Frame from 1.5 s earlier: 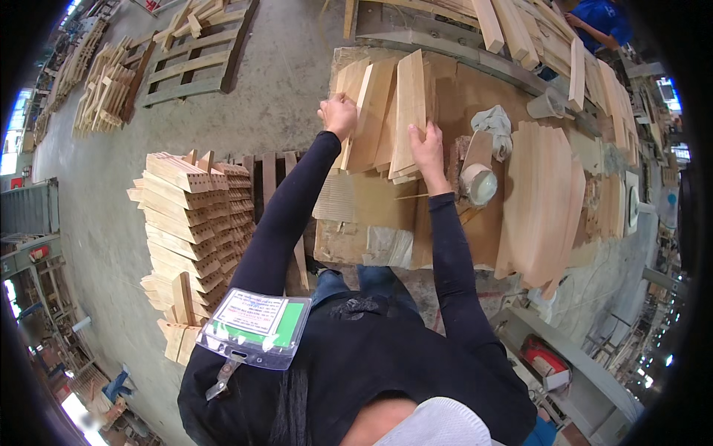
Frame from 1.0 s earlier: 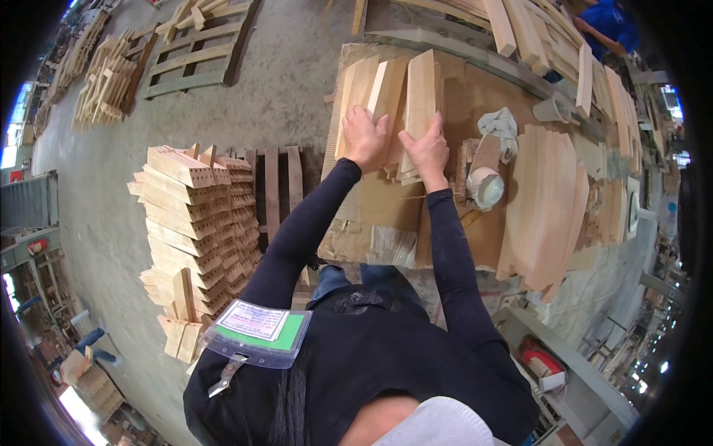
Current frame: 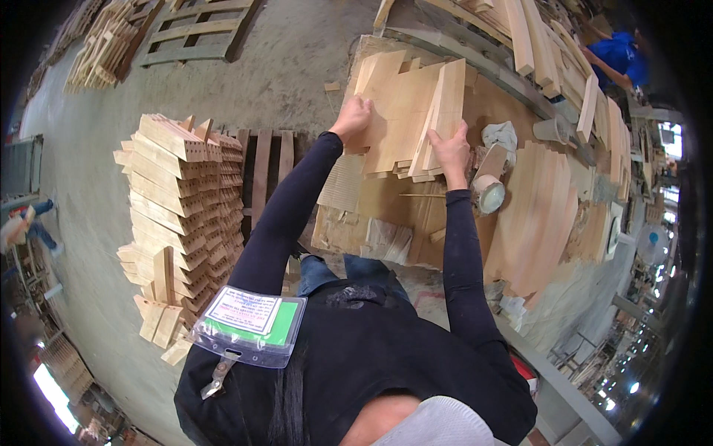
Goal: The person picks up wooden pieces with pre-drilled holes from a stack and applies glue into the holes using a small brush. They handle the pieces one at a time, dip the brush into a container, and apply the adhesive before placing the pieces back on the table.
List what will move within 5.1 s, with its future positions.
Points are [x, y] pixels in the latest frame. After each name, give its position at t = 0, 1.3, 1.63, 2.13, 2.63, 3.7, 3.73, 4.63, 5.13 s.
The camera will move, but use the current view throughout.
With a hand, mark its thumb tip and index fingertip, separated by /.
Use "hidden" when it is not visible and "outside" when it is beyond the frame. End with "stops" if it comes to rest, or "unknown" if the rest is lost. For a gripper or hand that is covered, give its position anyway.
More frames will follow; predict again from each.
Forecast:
bunch of angled wooden pieces: hidden [165, 305] [141, 283] [329, 126] [375, 115] [375, 109] [375, 109] hidden hidden
angled wooden piece: hidden hidden hidden hidden hidden [180, 354] [180, 354] [179, 346] [170, 328]
left hand: [371, 101]/[364, 103] [171, 315]/[149, 293] [159, 298]/[130, 284] [349, 136]/[307, 120] [379, 111]/[354, 91] [256, 277]/[259, 274] [255, 278]/[258, 275] [187, 337]/[181, 327] [180, 305]/[176, 291]
right hand: [428, 130]/[462, 120] [334, 151]/[347, 117] [311, 190]/[322, 158] [353, 153]/[369, 128] [429, 130]/[465, 127] [342, 189]/[340, 175] [344, 181]/[344, 169] [333, 191]/[334, 181] [303, 191]/[303, 180]

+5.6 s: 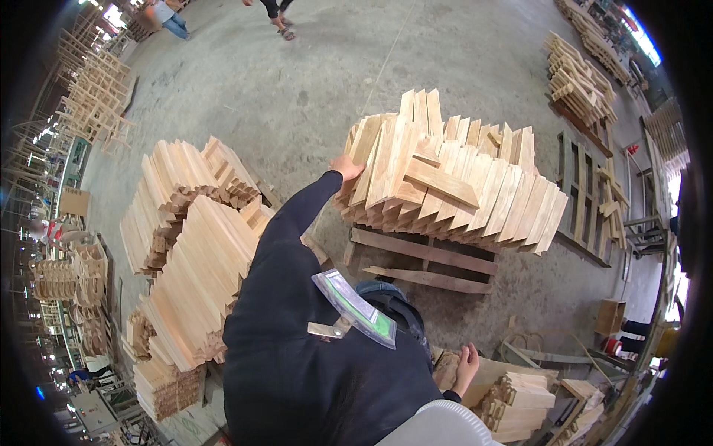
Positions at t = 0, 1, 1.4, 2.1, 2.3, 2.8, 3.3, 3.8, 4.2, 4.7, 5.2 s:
angled wooden piece: [365, 159] [383, 149] [386, 149] [381, 152] [386, 153] [474, 312] [475, 346] [504, 341] [509, 321] [506, 313] [505, 319]
angled wooden piece: [390, 158] [390, 158] [390, 158] [402, 158] [408, 162] [501, 299] [514, 341] [522, 344] [517, 371] [521, 379] [502, 352]
left hand: [366, 167]/[348, 158] [391, 154]/[366, 149] [393, 157]/[369, 144] [403, 172]/[366, 140] [401, 174]/[369, 137] [434, 293]/[494, 265] [467, 302]/[512, 327] [490, 308]/[506, 292] [492, 286]/[506, 284] [493, 277]/[508, 288] [501, 291]/[504, 297]
right hand: [466, 347]/[469, 343] [463, 337]/[466, 332] [470, 332]/[473, 327] [463, 347]/[469, 342] [463, 349]/[469, 343] [529, 331]/[506, 301] [491, 363]/[487, 330] [491, 339]/[487, 319] [499, 360]/[504, 331] [501, 375]/[510, 339] [502, 342]/[490, 318]

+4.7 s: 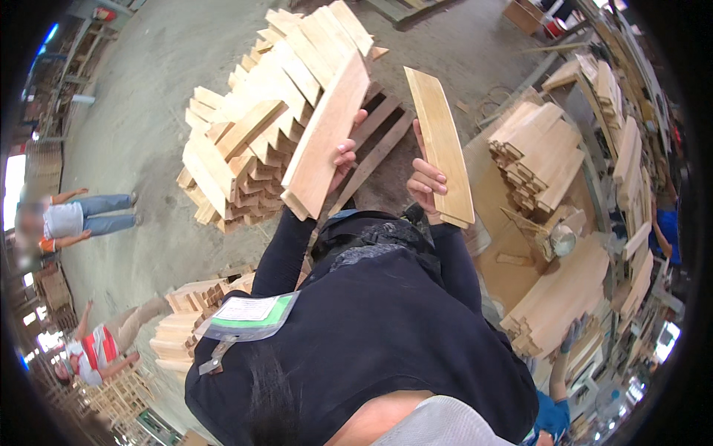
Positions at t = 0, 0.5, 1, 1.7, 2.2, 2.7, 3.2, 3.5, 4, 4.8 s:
angled wooden piece: [326, 134] [345, 133] [356, 129] [347, 123] [350, 118] [386, 116] [547, 145] [551, 153] [556, 154] hidden
angled wooden piece: [441, 145] [406, 147] [395, 129] [382, 116] [375, 110] [406, 117] [557, 158] [564, 164] [567, 166] hidden
bunch of angled wooden pieces: [208, 173] [208, 173] [208, 173] [208, 173] [208, 173] [208, 173] [208, 173] [208, 173] [208, 173] [247, 170]
left hand: [319, 123]/[351, 107] [336, 120]/[361, 115] [374, 125]/[357, 104] [373, 124]/[343, 99] [370, 121]/[342, 100] [402, 132]/[383, 113] [404, 143]/[401, 128] [368, 158]/[367, 149] [279, 167]/[261, 158] [267, 190]/[238, 153]
right hand: [452, 159]/[415, 129] [419, 138]/[392, 137] [393, 137]/[390, 123] [377, 137]/[385, 111] [370, 167]/[402, 101] [378, 161]/[423, 102] [537, 140]/[568, 152] [540, 149]/[567, 162] [547, 156]/[565, 165] [352, 150]/[348, 103]

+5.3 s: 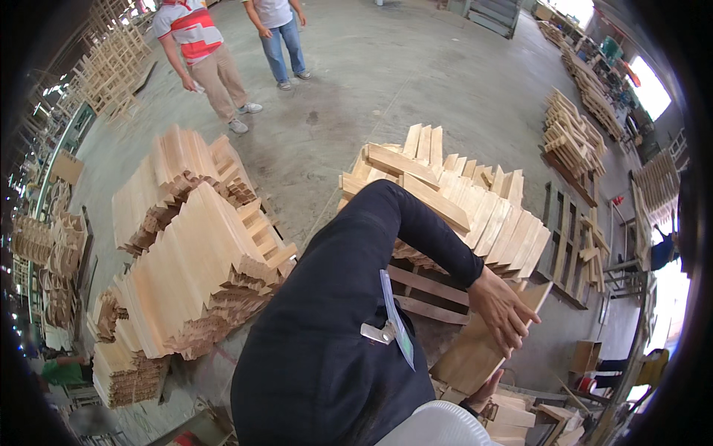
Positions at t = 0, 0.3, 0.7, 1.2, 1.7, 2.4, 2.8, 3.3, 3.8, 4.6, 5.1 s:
bunch of angled wooden pieces: [488, 338] [483, 397] [501, 409] [504, 419] [498, 422] [504, 419] stops
angled wooden piece: hidden [397, 216] [397, 216] hidden hidden [394, 202] [385, 198] hidden hidden hidden hidden
angled wooden piece with hole: [436, 203] [436, 203] [436, 203] [436, 203] [436, 203] [436, 203] [436, 203] [437, 200] [429, 210] [486, 289] [483, 370]
angled wooden piece: hidden hidden hidden hidden hidden hidden hidden hidden [437, 216] [483, 277] [477, 358]
left hand: [494, 320]/[506, 359] [504, 376]/[534, 366] [472, 417]/[500, 389] [494, 414]/[517, 400] [493, 411]/[504, 398] [408, 234]/[413, 219] [362, 203]/[376, 187] [422, 206]/[440, 191] [419, 217]/[435, 206] [487, 271]/[484, 302] [483, 364]/[481, 363]
right hand: [501, 373]/[489, 354] [478, 421]/[478, 401] [481, 434]/[493, 416] [490, 440]/outside outside [456, 377]/[474, 373] [455, 356]/[466, 348] [452, 344]/[457, 336] [450, 339]/[454, 331] [465, 310]/[487, 310] [465, 364]/[475, 382]

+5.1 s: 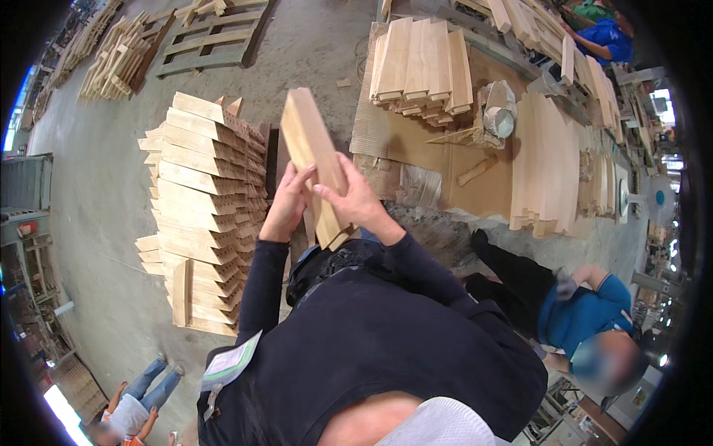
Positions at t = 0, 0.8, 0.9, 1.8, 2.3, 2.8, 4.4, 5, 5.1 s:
angled wooden piece with hole: [314, 165] [317, 139] [312, 142] [264, 179] [226, 208] [214, 236] [267, 198] [254, 197] [251, 200]
angled wooden piece: [305, 169] [311, 150] [308, 152] [271, 183] [238, 208] [226, 232] [276, 200] [269, 188] [267, 189]
left hand: [310, 161]/[315, 152] [289, 152]/[333, 129] [285, 155]/[328, 131] [234, 176]/[285, 162] [203, 211]/[239, 187] [188, 238]/[209, 194] [259, 201]/[247, 177] [240, 183]/[240, 173] [241, 183]/[235, 176]
right hand: [314, 191]/[341, 150] [327, 205]/[322, 153] [324, 207]/[318, 155] [303, 203]/[309, 148] [270, 226]/[256, 186] [254, 254]/[243, 214] [283, 215]/[286, 195] [281, 227]/[282, 182] [282, 229]/[281, 184]

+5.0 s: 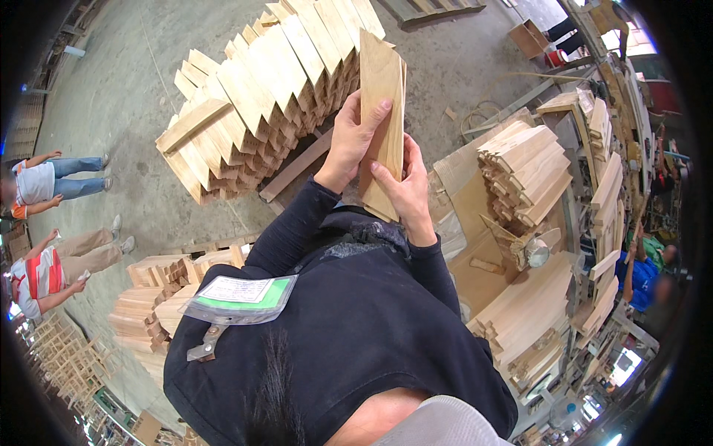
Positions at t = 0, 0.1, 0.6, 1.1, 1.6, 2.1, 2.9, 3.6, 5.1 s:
angled wooden piece with hole: [381, 123] [379, 122] [374, 124] [350, 128] [308, 110] [324, 108] [327, 108] [371, 91] [564, 286]
angled wooden piece: [392, 129] [391, 129] [391, 130] [402, 135] [418, 146] [421, 148] [433, 154] [471, 221] [477, 335]
left hand: [387, 102]/[379, 94] [390, 104]/[374, 92] [388, 110]/[365, 89] [343, 86]/[375, 83] [297, 78]/[341, 63] [302, 72]/[324, 72] [311, 80]/[332, 68] [373, 55]/[407, 71] [581, 285]/[581, 282]
right hand: [371, 164]/[397, 135] [371, 166]/[395, 136] [369, 165]/[395, 136] [401, 144]/[395, 130] [432, 140]/[405, 137] [433, 144]/[407, 141] [447, 151]/[423, 144] [465, 227]/[468, 218] [478, 343]/[479, 335]

